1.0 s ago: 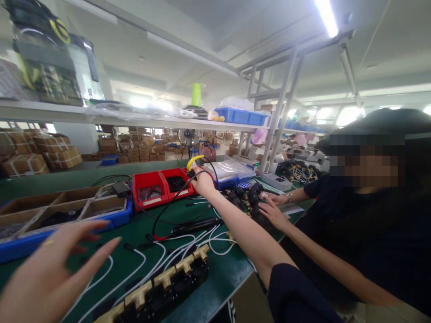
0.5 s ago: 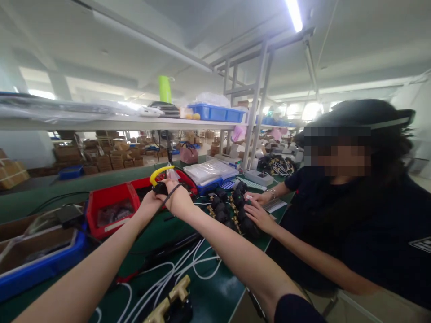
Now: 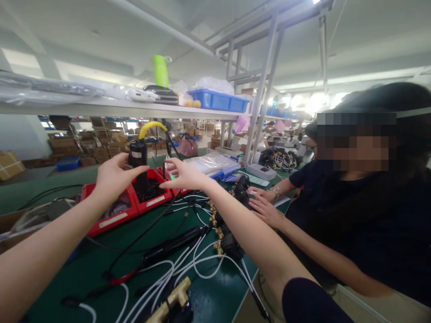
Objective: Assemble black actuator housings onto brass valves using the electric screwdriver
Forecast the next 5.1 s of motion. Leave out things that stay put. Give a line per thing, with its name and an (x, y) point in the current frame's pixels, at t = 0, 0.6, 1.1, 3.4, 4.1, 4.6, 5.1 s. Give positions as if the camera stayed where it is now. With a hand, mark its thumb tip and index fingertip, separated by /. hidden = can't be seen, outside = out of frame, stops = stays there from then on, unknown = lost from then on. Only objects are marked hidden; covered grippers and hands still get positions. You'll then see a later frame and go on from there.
black electric screwdriver with yellow cord sleeve: (170, 164) (189, 129) outside (300, 272) outside outside outside
slim black electric screwdriver with red wire: (174, 245) (186, 237) (164, 230) (142, 179) (143, 187) stops
right hand: (162, 184)/(164, 166) (187, 93)/(179, 106) unknown

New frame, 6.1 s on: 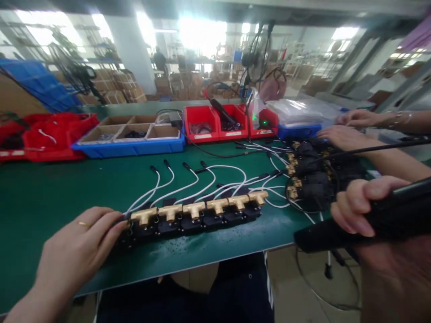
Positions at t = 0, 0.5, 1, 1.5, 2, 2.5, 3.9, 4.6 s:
black electric screwdriver with yellow cord sleeve: (380, 215) (388, 203) outside (385, 141) (382, 151) (367, 156) (360, 156) (422, 152)
brass valve with black actuator housing: (257, 201) (257, 201) (257, 201) (257, 204) (261, 208) stops
left hand: (120, 223)/(121, 221) (152, 224)/(150, 208) (217, 214)/(216, 195) (253, 197)/(255, 200) (262, 199)/(261, 203) (258, 200)/(258, 204) (259, 200)/(260, 206) (256, 201)/(262, 207)

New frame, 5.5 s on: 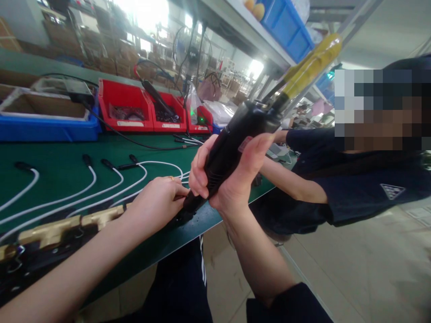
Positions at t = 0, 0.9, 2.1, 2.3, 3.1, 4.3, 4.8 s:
black electric screwdriver with yellow cord sleeve: (230, 154) (227, 153) (215, 155) (201, 158) (218, 145) (285, 166) (273, 165)
brass valve with black actuator housing: hidden (174, 212) (171, 214) (171, 215) hidden (188, 207) (188, 207)
brass valve with black actuator housing: hidden hidden hidden hidden hidden (165, 200) (174, 214)
right hand: (266, 123)/(204, 161) (278, 121)/(189, 162) (282, 111)/(171, 165) (257, 123)/(161, 166) (268, 105)/(166, 161) unknown

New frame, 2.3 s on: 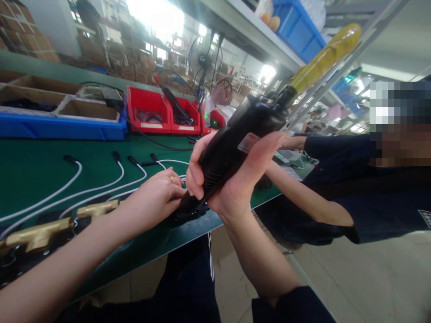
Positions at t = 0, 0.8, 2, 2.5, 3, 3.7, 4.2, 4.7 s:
black electric screwdriver with yellow cord sleeve: (231, 151) (246, 141) (299, 161) (290, 159) (251, 144) (219, 142) (204, 147) (205, 141)
brass valve with black actuator housing: (189, 206) hidden (203, 201) stops
brass valve with black actuator housing: hidden hidden (181, 194) (191, 207) (176, 207) (174, 210) stops
right hand: (279, 124)/(195, 158) (288, 111)/(202, 153) (359, 93)/(285, 160) (346, 97)/(262, 164) (322, 102)/(210, 158) (252, 101)/(179, 164) (245, 102)/(164, 170) (253, 99)/(169, 168)

